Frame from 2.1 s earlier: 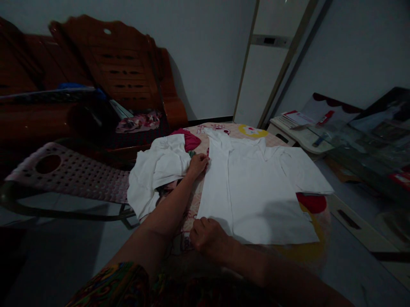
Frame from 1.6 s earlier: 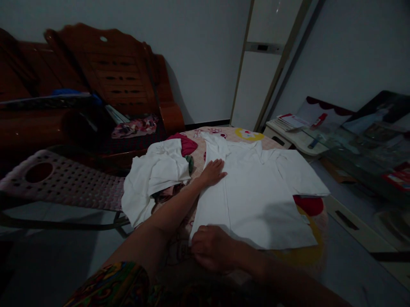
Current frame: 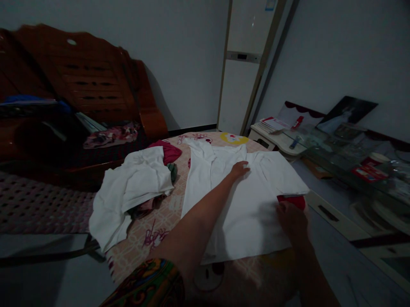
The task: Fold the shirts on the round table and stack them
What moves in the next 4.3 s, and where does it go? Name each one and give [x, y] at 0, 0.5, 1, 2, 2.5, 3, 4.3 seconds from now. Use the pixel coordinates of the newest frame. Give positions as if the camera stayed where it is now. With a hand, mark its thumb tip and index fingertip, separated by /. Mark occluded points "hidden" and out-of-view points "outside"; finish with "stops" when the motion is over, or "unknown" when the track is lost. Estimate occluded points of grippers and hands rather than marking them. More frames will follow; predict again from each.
white T-shirt: [234, 198] [235, 197] [219, 195] [219, 197] [218, 197] [217, 195] [218, 194]
left hand: [249, 169]/[249, 164] [246, 149]/[247, 150] [220, 137]/[216, 130] [224, 151]/[231, 143] [220, 156]/[224, 147] [211, 177]/[212, 167] [191, 189]/[190, 188]
right hand: [280, 206]/[278, 206] [280, 210]/[280, 212] [250, 220]/[243, 212] [245, 227]/[233, 217] [232, 225]/[227, 212] [234, 231]/[227, 224] [220, 250]/[213, 248]

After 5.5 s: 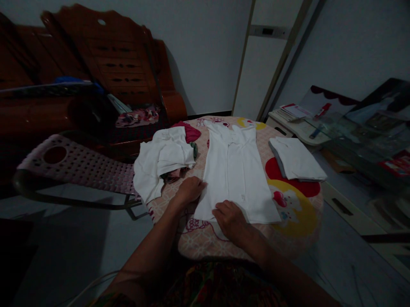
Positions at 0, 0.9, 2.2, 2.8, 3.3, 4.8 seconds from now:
white T-shirt: [234, 171] [235, 171] [235, 171] [234, 167] [235, 156] [236, 179]
left hand: [204, 183]/[200, 188] [229, 208]/[232, 190] [214, 219]/[224, 212] [210, 200]/[221, 197] [214, 149]/[219, 144] [226, 180]/[229, 176]
right hand: [218, 216]/[215, 219] [247, 213]/[247, 211] [263, 221]/[251, 215] [271, 202]/[262, 200] [260, 156]/[255, 149] [251, 189]/[250, 193]

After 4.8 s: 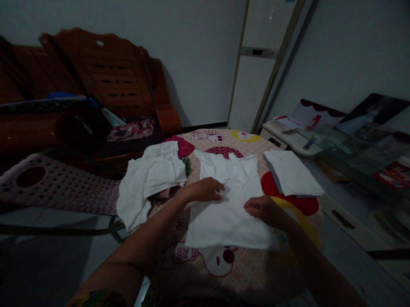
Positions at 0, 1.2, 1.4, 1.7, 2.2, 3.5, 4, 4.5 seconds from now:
left hand: [220, 199]/[224, 194] [211, 161]/[208, 169] [207, 172]/[203, 177] [204, 170]/[203, 173] [206, 160]/[208, 159] [195, 160]/[192, 155] [209, 150]/[211, 145] [207, 154]/[212, 149]
right hand: [247, 210]/[246, 214] [264, 163]/[262, 164] [270, 172]/[269, 175] [276, 173]/[277, 172] [254, 167]/[251, 167] [226, 177]/[222, 176] [231, 174]/[229, 171] unknown

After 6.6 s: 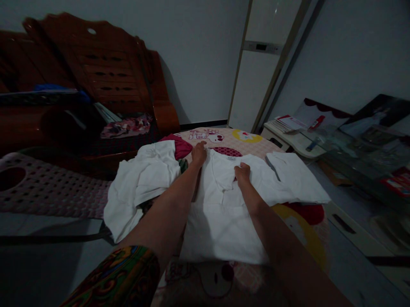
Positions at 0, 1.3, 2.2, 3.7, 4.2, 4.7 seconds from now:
left hand: [203, 150]/[205, 143] [211, 158]/[209, 151] [233, 176]/[235, 167] [229, 170]/[224, 150] [226, 170]/[228, 163] [222, 170]/[228, 163]

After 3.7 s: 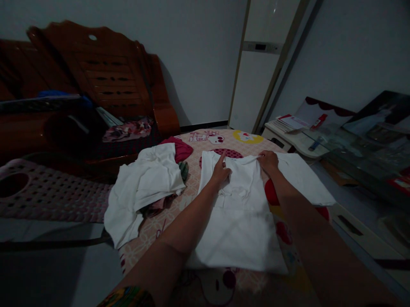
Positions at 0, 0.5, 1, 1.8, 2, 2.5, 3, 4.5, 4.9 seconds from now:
left hand: [230, 172]/[225, 152] [227, 172]/[229, 165] [223, 172]/[229, 164] [224, 171]/[228, 164] [219, 172]/[224, 164] [217, 170]/[222, 165] [221, 166]/[224, 164] [216, 197]/[217, 199] [216, 215]/[216, 207]
right hand: [260, 158]/[258, 156] [255, 157]/[252, 156] [250, 154]/[248, 154] [253, 158]/[259, 157] [258, 157]/[258, 155] [234, 180]/[235, 181] [241, 189]/[236, 188] [249, 213]/[247, 207] [244, 218]/[245, 210]

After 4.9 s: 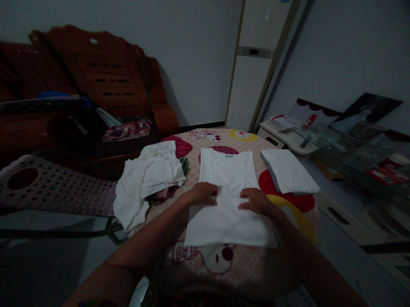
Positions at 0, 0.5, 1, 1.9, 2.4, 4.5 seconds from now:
white T-shirt: [229, 196] [229, 195] [231, 176] [227, 178] stops
left hand: [214, 204]/[214, 198] [216, 194]/[216, 192] [217, 146]/[220, 144] [220, 170]/[221, 162] [219, 171]/[219, 163] unknown
right hand: [240, 206]/[241, 200] [246, 199]/[246, 197] [245, 152]/[244, 149] [235, 171]/[236, 164] [241, 175]/[242, 168] [248, 156]/[250, 155]

